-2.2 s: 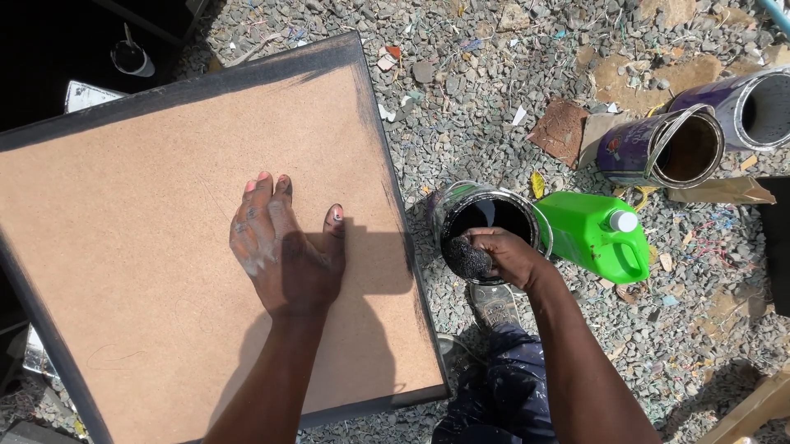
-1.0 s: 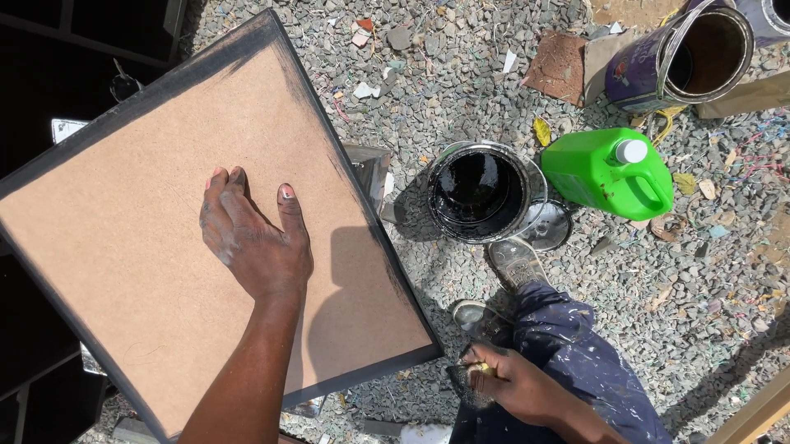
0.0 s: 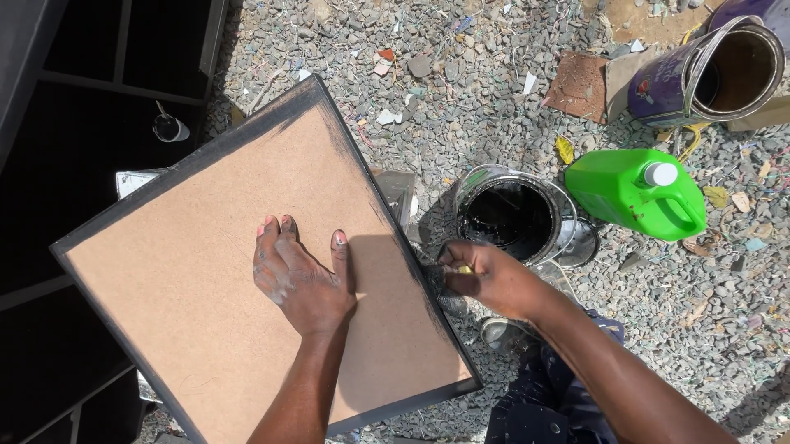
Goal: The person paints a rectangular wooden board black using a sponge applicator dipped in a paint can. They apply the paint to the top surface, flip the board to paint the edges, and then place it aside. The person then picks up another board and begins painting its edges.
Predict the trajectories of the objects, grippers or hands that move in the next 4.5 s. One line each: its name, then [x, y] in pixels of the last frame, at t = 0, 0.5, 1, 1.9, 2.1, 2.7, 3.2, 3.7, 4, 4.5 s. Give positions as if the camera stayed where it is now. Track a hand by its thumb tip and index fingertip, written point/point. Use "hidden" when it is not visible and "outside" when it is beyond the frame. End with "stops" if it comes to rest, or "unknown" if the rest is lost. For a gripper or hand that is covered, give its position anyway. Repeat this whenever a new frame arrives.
wooden board with black edges: [265, 274] [268, 272] [261, 270] [231, 277] [242, 279] [268, 265] [270, 263] [263, 261] [254, 264] [252, 271]
paint-soaked sponge applicator: [442, 276] [421, 239] [430, 247] [413, 277] [475, 391] [454, 285] [457, 306] [420, 217] [404, 179] [344, 62]
right hand: [451, 282]/[437, 270] [427, 233]/[428, 227] [430, 247]/[431, 218] [422, 286]/[424, 285] [483, 397]/[495, 397] [447, 273]/[439, 277] [447, 288]/[441, 288] [412, 195]/[410, 191] [399, 154]/[402, 161] [342, 55]/[343, 54]

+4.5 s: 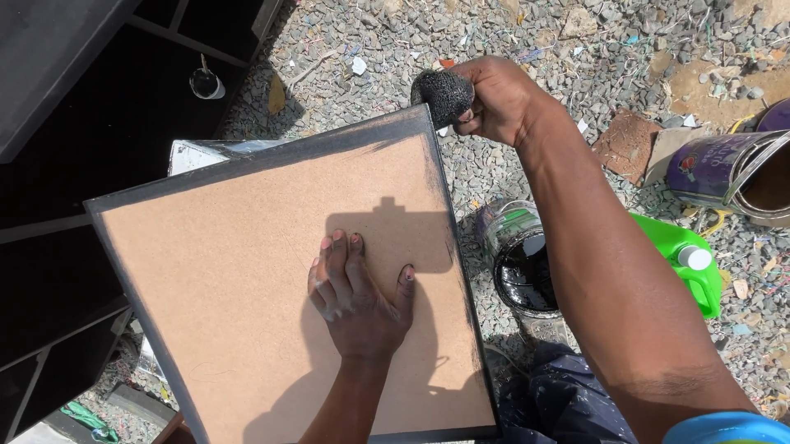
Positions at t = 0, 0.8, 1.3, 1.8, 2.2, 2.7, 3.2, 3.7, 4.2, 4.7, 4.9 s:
wooden board with black edges: [309, 290] [282, 298] [284, 307] [298, 301] [293, 311] [300, 328] [320, 329] [327, 333] [299, 313] [312, 318] [323, 310]
paint-soaked sponge applicator: [443, 96] [456, 273] [495, 363] [287, 129] [303, 106] [327, 100] [454, 100] [552, 318] [554, 333] [490, 377] [501, 408]
left hand: [407, 267]/[353, 238] [402, 264]/[353, 237] [402, 262]/[357, 237] [417, 268]/[366, 233] [406, 275]/[367, 235] [419, 308]/[385, 258] [430, 332]/[410, 273] [457, 334]/[451, 286] [498, 335]/[469, 332] [448, 262]/[403, 215] [451, 261]/[404, 213]
right hand: [444, 90]/[444, 88] [463, 287]/[468, 270] [502, 365]/[501, 337] [292, 115]/[317, 131] [309, 85]/[323, 82] [342, 89]/[355, 111] [480, 108]/[474, 127] [561, 320]/[541, 313] [564, 342]/[576, 318] [500, 385]/[499, 378] [505, 398]/[508, 403]

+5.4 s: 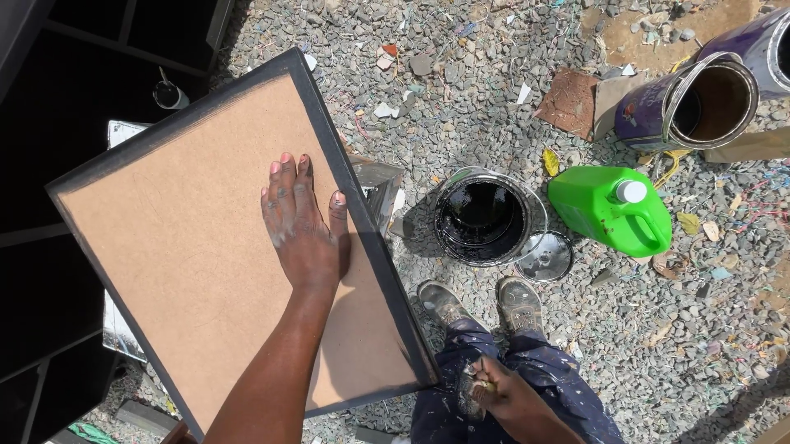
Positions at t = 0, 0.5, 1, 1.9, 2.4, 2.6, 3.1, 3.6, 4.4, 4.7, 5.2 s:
wooden board with black edges: [241, 253] [235, 248] [212, 256] [195, 267] [198, 265] [198, 267] [198, 263] [198, 263] [200, 263] [203, 262] [214, 250]
paint-soaked sponge applicator: [472, 390] [395, 255] [476, 245] [472, 212] [457, 226] [460, 234] [457, 235] [469, 235] [461, 224] [453, 221] [440, 279]
left hand: [338, 192]/[305, 159] [350, 192]/[303, 156] [341, 196]/[297, 160] [337, 195]/[280, 165] [340, 194]/[283, 164] [342, 194]/[284, 164] [333, 198]/[283, 165] [332, 199]/[285, 166] [336, 198]/[288, 166] [336, 199]/[291, 165] [329, 198]/[296, 164]
right hand: [470, 389]/[473, 357] [402, 258]/[398, 245] [473, 245]/[484, 240] [471, 206]/[479, 214] [469, 214]/[461, 221] [469, 222]/[477, 222] [461, 230]/[458, 236] [480, 224]/[478, 225] [470, 210]/[475, 209] [464, 208]/[462, 214] [444, 274]/[443, 266]

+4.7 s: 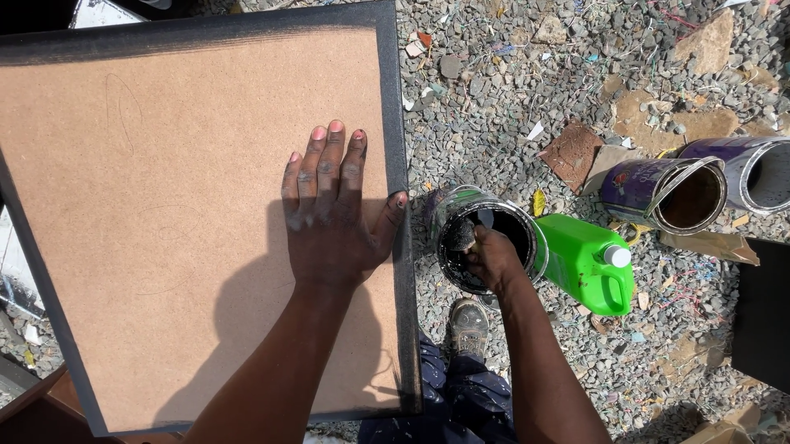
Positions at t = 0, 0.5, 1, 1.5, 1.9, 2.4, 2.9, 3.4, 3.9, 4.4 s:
wooden board with black edges: [212, 224] [235, 214] [262, 213] [287, 213] [292, 216] [278, 214] [268, 207] [254, 212] [253, 206] [248, 205]
paint-soaked sponge applicator: [460, 239] [454, 303] [419, 213] [432, 360] [428, 335] [420, 305] [417, 35] [414, 59] [413, 55] [428, 187]
left hand: [401, 193]/[360, 136] [391, 189]/[365, 137] [391, 188]/[360, 132] [396, 193]/[365, 138] [401, 190]/[367, 138] [393, 194]/[361, 138] [393, 186]/[366, 132] [384, 188]/[367, 138] stops
right hand: [476, 229]/[471, 235] [461, 300]/[458, 289] [429, 208]/[422, 204] [436, 342]/[449, 351] [434, 328]/[429, 308] [440, 312]/[434, 294] [418, 44]/[434, 43] [421, 57]/[427, 59] [422, 61]/[416, 42] [438, 175]/[426, 176]

